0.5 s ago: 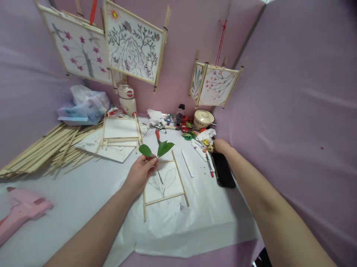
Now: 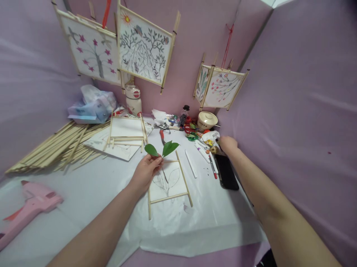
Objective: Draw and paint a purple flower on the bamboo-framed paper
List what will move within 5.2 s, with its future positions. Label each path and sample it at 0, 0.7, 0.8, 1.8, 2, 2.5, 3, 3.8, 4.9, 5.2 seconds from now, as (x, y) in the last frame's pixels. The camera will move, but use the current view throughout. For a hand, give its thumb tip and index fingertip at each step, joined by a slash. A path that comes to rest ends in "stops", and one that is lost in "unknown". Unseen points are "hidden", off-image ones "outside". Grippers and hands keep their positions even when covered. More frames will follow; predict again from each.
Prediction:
green leafy sprig: (162, 154) (173, 134) (178, 125) (177, 131) stops
narrow green leaf: hidden (212, 145) (209, 147) (148, 159) (147, 161) (151, 164) (166, 178) (164, 172) stops
left hand: (164, 157)/(160, 157) (179, 137)/(174, 137) (186, 132)/(180, 129) (151, 159)/(151, 155) (150, 159)/(150, 155) (153, 163)/(155, 157) (162, 165)/(169, 174) (163, 169)/(164, 169) (149, 167)/(154, 162) (157, 174)/(163, 174)
right hand: (220, 143)/(220, 142) (214, 151)/(213, 151) (215, 154)/(211, 153) (197, 134)/(197, 135) (209, 131)/(210, 132) (180, 180)/(179, 185) (171, 165)/(172, 169) (168, 177)/(168, 181) (171, 177)/(171, 182) (171, 178)/(171, 182)

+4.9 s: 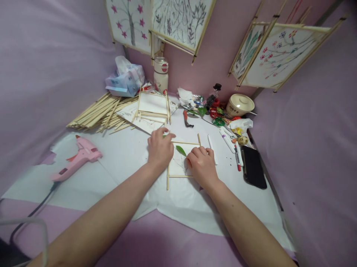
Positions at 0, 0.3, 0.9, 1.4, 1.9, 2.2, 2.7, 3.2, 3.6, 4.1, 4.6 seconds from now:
bamboo-framed paper with leaf sketch: (185, 160) (185, 160) (185, 160) (185, 160) (185, 160) (185, 160) (185, 158) (190, 169) stops
narrow green leaf: (181, 151) (183, 152) (184, 151) (185, 151) (188, 146) (185, 150) (184, 151) (184, 151) (189, 162) stops
left hand: (170, 143)/(175, 140) (177, 151)/(182, 152) (179, 149)/(185, 146) (177, 151)/(188, 151) (177, 151)/(187, 151) (176, 152)/(185, 155) (170, 148)/(179, 141) (178, 150)/(184, 148) (185, 160)/(190, 166) stops
right hand: (191, 157)/(190, 161) (190, 157)/(189, 161) (194, 155)/(193, 160) (188, 157)/(189, 161) (189, 156)/(188, 161) (187, 158)/(187, 161) (198, 151)/(196, 149) (208, 162)/(205, 155) (208, 163)/(204, 158) (190, 169)/(194, 170) (193, 169)/(191, 170)

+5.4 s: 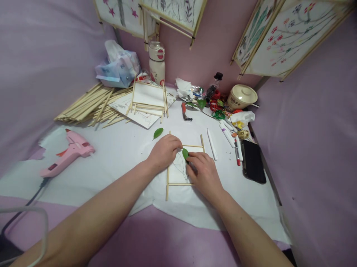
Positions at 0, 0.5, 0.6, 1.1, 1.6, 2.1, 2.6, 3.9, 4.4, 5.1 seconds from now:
narrow green leaf: (185, 154) (185, 155) (186, 154) (189, 156) (189, 152) (187, 147) (186, 147) (188, 152) (204, 140) hidden
oval green leaf: (158, 133) (158, 133) (158, 133) (158, 133) (158, 133) (158, 133) (158, 133) (158, 133) (160, 131) (183, 146)
left hand: (174, 148)/(183, 150) (179, 150)/(187, 150) (183, 151)/(187, 149) (186, 153)/(186, 155) (185, 147)/(185, 149) (182, 142)/(182, 145) (182, 144)/(183, 147) (184, 146)/(187, 150) (160, 129)/(163, 126) (185, 148)/(184, 145)
right hand: (190, 165)/(185, 161) (190, 164)/(185, 160) (190, 164)/(185, 159) (192, 160)/(189, 155) (195, 159)/(192, 158) (221, 133)/(220, 132) (234, 114)/(232, 115) unknown

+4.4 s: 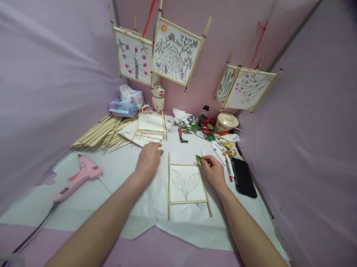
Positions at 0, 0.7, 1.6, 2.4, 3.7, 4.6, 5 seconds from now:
narrow green leaf: (199, 159) hidden (210, 161) stops
oval green leaf: (161, 153) (182, 166) (183, 172) (183, 173) (206, 155) (216, 155) (216, 155)
white pen: (202, 155) (202, 155) (202, 155) (202, 155) (202, 155) (202, 155) (213, 160)
left hand: (163, 152)/(165, 149) (184, 167)/(183, 165) (181, 171)/(184, 165) (181, 168)/(181, 166) (175, 163)/(180, 162) stops
right hand: (202, 159)/(200, 159) (206, 159)/(204, 158) (191, 177)/(187, 173) (190, 179)/(191, 183) (214, 164)/(213, 166) (212, 165)/(209, 157) (213, 159)/(209, 153)

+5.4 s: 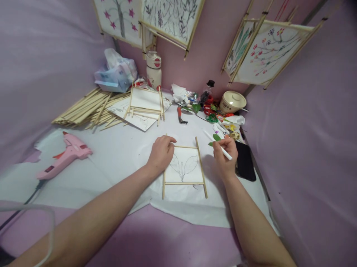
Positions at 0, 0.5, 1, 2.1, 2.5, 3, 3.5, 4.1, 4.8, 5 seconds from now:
white pen: (218, 145) (207, 143) (200, 150) stops
left hand: (170, 145)/(176, 143) (176, 152)/(179, 148) stops
right hand: (214, 143)/(217, 143) (201, 144)/(201, 149) (192, 159)/(192, 161) (192, 158)/(191, 160) (192, 157)/(192, 159) (192, 157)/(191, 159) (191, 159)/(190, 161) (191, 157)/(190, 160) stops

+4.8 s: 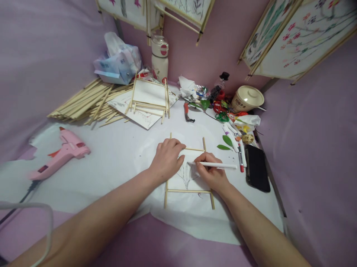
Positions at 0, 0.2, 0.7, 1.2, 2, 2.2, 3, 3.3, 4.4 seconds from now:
white pen: (213, 165) (214, 163) (212, 163) (214, 163) (215, 159) (214, 157) (211, 167) (214, 163) (212, 163)
left hand: (182, 155)/(185, 148) (182, 155)/(185, 148) (182, 155)/(185, 148) (182, 155)/(185, 148) (199, 164)/(205, 163) (243, 224)/(239, 223) (217, 223)/(216, 189) stops
right hand: (198, 161)/(197, 165) (199, 161)/(198, 164) (199, 161)/(198, 165) (199, 161)/(198, 164) (205, 151)/(202, 147) (205, 152)/(201, 148) (198, 160)/(194, 155) (199, 158)/(196, 160) (198, 159)/(194, 157)

